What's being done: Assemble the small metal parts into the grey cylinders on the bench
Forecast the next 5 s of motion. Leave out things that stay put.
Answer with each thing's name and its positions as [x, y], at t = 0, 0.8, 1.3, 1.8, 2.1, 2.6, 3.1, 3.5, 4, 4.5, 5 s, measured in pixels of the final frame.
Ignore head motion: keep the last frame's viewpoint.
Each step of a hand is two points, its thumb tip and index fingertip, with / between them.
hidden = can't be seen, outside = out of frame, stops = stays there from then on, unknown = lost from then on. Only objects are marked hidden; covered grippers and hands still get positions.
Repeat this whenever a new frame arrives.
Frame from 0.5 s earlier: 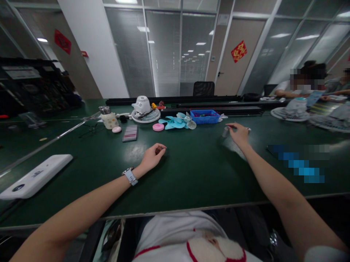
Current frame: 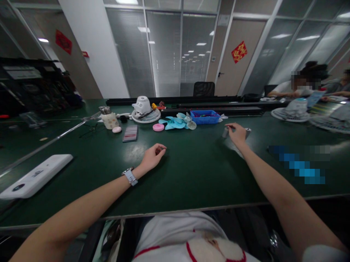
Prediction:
short grey cylinder: [225, 132] [225, 132] [225, 132] [180, 155] [179, 157] [178, 157] [190, 145] [222, 134] [227, 133] stops
small dark metal part: [226, 126] hidden hidden [180, 153] [180, 153] [171, 155] [170, 155] stops
left hand: [165, 150]/[165, 149] [165, 150]/[166, 149] [166, 150]/[166, 149] [176, 153]/[178, 147] [179, 152]/[180, 152] [171, 155]/[170, 155] [170, 153]/[171, 153] [167, 150]/[169, 151] [167, 150]/[169, 151] [165, 149]/[167, 150] [163, 148]/[165, 148]
right hand: [229, 128]/[225, 126] [222, 134]/[223, 126] [217, 133]/[222, 129] [176, 164]/[175, 152] [175, 166]/[175, 156] [175, 166]/[174, 155] [186, 151]/[187, 143] [221, 128]/[223, 129] [224, 129]/[223, 128] [202, 138]/[199, 132] [174, 165]/[166, 160]

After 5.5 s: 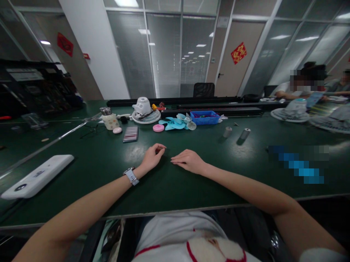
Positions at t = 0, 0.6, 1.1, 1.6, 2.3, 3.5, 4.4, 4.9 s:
small dark metal part: [200, 140] [229, 125] [229, 126] [227, 126] [228, 126] hidden hidden hidden
right hand: [176, 163]/[170, 164] [230, 126]/[229, 124] [231, 126]/[229, 123] [229, 127]/[227, 124] [231, 127]/[228, 124] [224, 132]/[229, 131] stops

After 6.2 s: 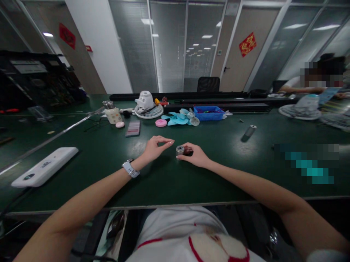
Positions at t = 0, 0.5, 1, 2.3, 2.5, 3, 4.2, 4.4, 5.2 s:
short grey cylinder: [180, 151] [191, 141] [231, 128] stops
small dark metal part: [174, 142] [174, 148] [172, 153] [223, 119] [232, 120] [233, 122] hidden hidden hidden
left hand: [173, 143]/[174, 142] [172, 149]/[174, 147] [167, 141]/[168, 143] stops
right hand: [177, 159]/[179, 149] [189, 144]/[190, 137] [228, 128]/[233, 127] [224, 121]/[219, 118] [234, 121]/[230, 118] [234, 123]/[232, 118] [233, 125]/[227, 118] [228, 127]/[233, 118] [226, 128]/[231, 127]

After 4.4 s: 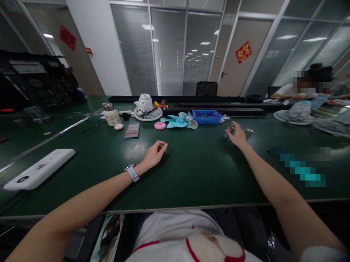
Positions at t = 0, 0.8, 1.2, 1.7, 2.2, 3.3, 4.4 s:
short grey cylinder: [228, 132] [228, 132] [202, 136] [183, 152] [181, 153] hidden [231, 132]
small dark metal part: hidden hidden hidden [183, 149] [178, 145] [172, 155] [180, 150]
left hand: [167, 146]/[166, 146] [167, 147]/[167, 146] [171, 148]/[170, 145] [181, 151]/[184, 148] [176, 146]/[178, 145] [167, 147]/[169, 147] [166, 146]/[167, 146]
right hand: [226, 130]/[231, 122] [224, 132]/[229, 131] [199, 138]/[202, 133] [179, 161]/[179, 152] [179, 161]/[179, 151] unknown

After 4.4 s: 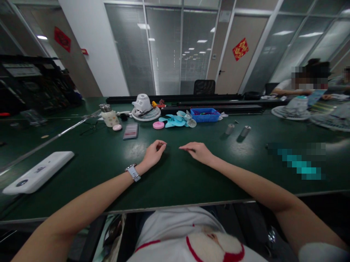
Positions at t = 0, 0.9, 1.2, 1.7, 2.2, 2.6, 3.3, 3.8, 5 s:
short grey cylinder: [230, 129] [230, 129] [230, 129] [229, 129] [229, 130] [206, 130] [179, 154] [178, 154] [226, 130]
small dark metal part: [179, 148] [229, 123] hidden hidden hidden hidden [180, 151] [172, 154] [171, 155]
left hand: [165, 145]/[165, 145] [165, 146]/[166, 145] [166, 146]/[166, 145] [166, 146]/[166, 146] [166, 147]/[167, 146] [168, 146]/[168, 145] [178, 150]/[180, 149] [171, 153]/[172, 153] [165, 148]/[168, 147]
right hand: [189, 149]/[179, 147] [233, 124]/[227, 121] [230, 125]/[228, 121] [226, 130]/[231, 128] [226, 130]/[231, 129] [205, 132]/[209, 130] [176, 162]/[181, 155] [177, 162]/[179, 154] [202, 136]/[203, 126]

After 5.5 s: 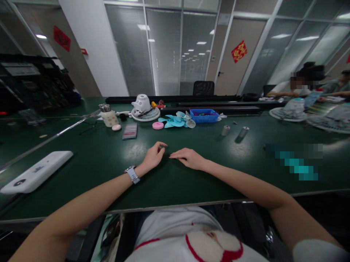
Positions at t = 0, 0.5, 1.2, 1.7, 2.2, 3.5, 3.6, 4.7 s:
short grey cylinder: [225, 130] [225, 130] [225, 130] [226, 130] [227, 130] [178, 155] [179, 155] [220, 127]
small dark metal part: [170, 157] [221, 125] [224, 124] hidden hidden [179, 150] [180, 151] [169, 154]
left hand: [164, 148]/[166, 146] [164, 149]/[167, 146] [165, 149]/[167, 147] [165, 150]/[167, 147] [165, 150]/[167, 147] [177, 151]/[177, 147] [178, 152]/[179, 150] [165, 145]/[163, 148]
right hand: [178, 159]/[169, 160] [226, 126]/[220, 124] [226, 126]/[223, 123] [222, 130]/[226, 125] [223, 130]/[228, 126] [176, 163]/[181, 151] [176, 163]/[180, 151] [213, 127]/[220, 124]

